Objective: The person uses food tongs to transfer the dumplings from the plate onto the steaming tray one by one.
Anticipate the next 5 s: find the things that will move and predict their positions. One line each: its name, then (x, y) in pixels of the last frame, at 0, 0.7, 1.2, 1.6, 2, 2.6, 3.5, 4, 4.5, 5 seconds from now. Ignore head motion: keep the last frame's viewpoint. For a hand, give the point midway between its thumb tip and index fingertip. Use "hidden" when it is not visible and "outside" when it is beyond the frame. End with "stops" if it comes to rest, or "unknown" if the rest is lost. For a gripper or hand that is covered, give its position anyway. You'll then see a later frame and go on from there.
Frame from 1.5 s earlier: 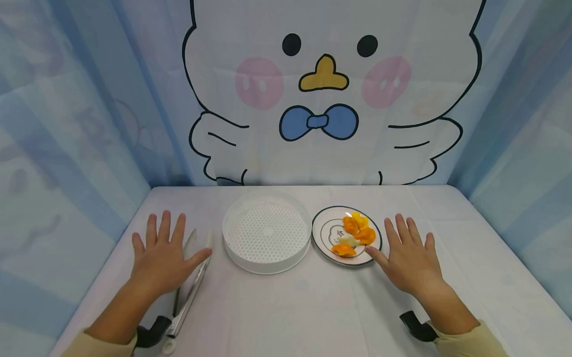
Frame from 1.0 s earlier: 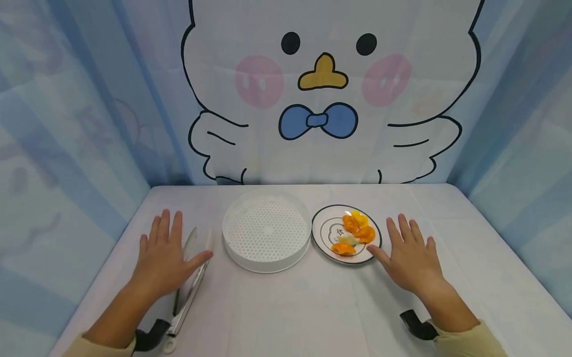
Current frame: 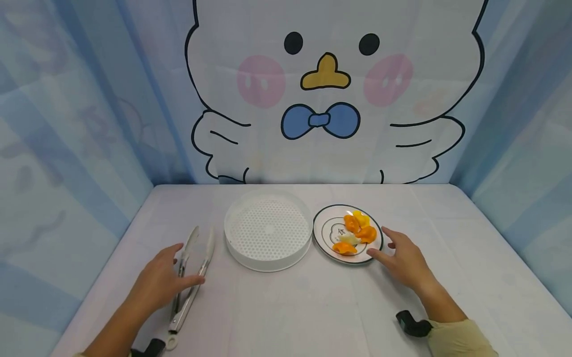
metal food tongs: (191, 279) (191, 278) (189, 272) (187, 264) (186, 265) (178, 252) (201, 236) (242, 235) (277, 242) (294, 244)
left hand: (196, 261) (195, 267) (192, 262) (187, 261) (186, 263) (176, 253) (200, 239) (235, 239) (270, 244) (286, 244)

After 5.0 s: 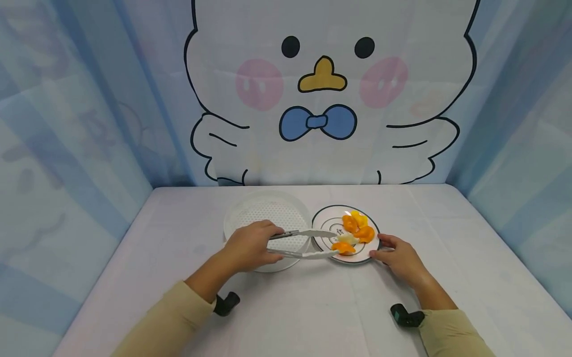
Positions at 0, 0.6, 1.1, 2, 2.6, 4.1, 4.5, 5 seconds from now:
metal food tongs: (293, 244) (305, 244) (310, 245) (307, 234) (258, 212) (249, 210) (277, 219) (304, 232)
orange dumpling: (343, 248) (343, 248) (343, 248) (340, 233) (292, 204) (263, 202) stops
left hand: (285, 244) (297, 244) (303, 244) (295, 235) (250, 216) (241, 214) (270, 223) (294, 234)

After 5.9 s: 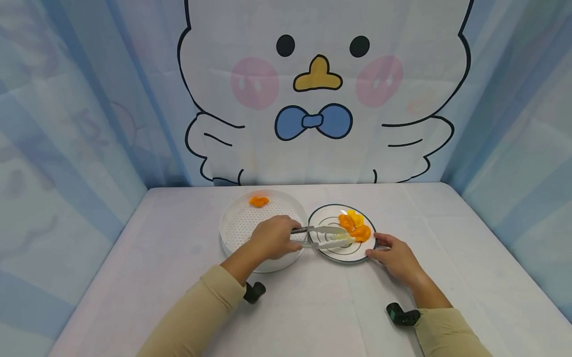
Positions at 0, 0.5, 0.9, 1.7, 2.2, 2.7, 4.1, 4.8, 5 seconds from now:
metal food tongs: (312, 237) (310, 235) (301, 225) (232, 212) (219, 215) (218, 216) (292, 219) (307, 213) (308, 213)
pale cream dumpling: (344, 238) (344, 239) (337, 222) (268, 202) (253, 207) (248, 210) hidden (247, 210) (247, 210)
left hand: (303, 238) (301, 236) (288, 228) (224, 215) (210, 221) (208, 222) (282, 221) (299, 211) (300, 211)

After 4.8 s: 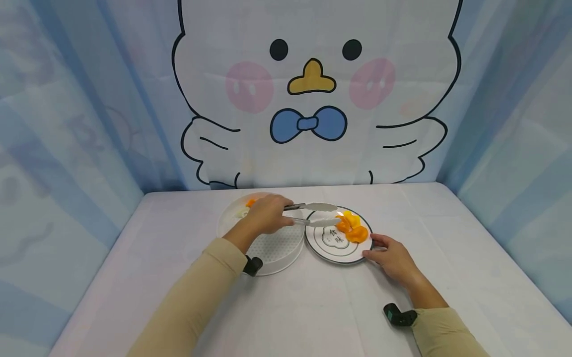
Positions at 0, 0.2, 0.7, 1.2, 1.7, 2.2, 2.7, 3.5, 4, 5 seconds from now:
metal food tongs: (304, 214) (304, 214) (307, 217) (306, 224) (309, 224) (308, 226) (305, 224) (254, 208) (233, 208) (239, 209)
orange dumpling: (344, 224) (344, 224) (344, 224) (344, 230) (346, 232) (347, 235) (345, 231) (303, 205) (276, 202) (272, 204)
left hand: (296, 213) (296, 212) (300, 214) (297, 221) (300, 222) (300, 224) (295, 223) (248, 210) (225, 210) (231, 211)

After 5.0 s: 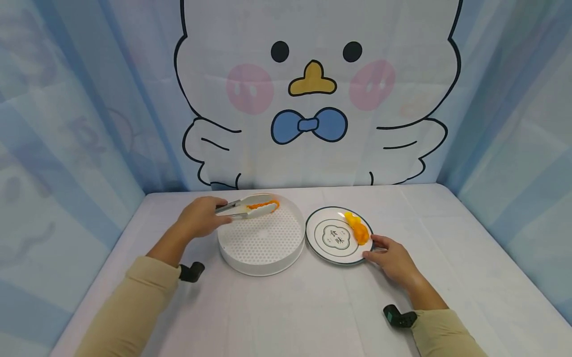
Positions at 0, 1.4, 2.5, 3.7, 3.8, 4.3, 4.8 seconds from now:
metal food tongs: (240, 209) (316, 225) (330, 229) (328, 228) (328, 228) (329, 231) (323, 231)
left hand: (232, 212) (307, 225) (319, 229) (318, 228) (319, 229) (320, 231) (312, 230)

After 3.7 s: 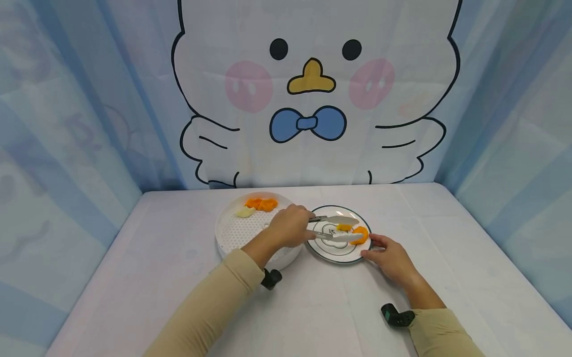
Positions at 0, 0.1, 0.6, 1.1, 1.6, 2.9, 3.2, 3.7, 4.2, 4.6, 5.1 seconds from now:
metal food tongs: (326, 227) (326, 227) (328, 230) (322, 230) (303, 226) (228, 216) (221, 218) (216, 216) (231, 216) (257, 216) (290, 218)
orange dumpling: (361, 235) (361, 235) (362, 235) (356, 236) (341, 229) (266, 210) (259, 213) (258, 217) stops
left hand: (317, 227) (317, 228) (318, 230) (311, 229) (293, 226) (219, 218) (213, 220) (207, 218) (223, 218) (250, 217) (280, 219)

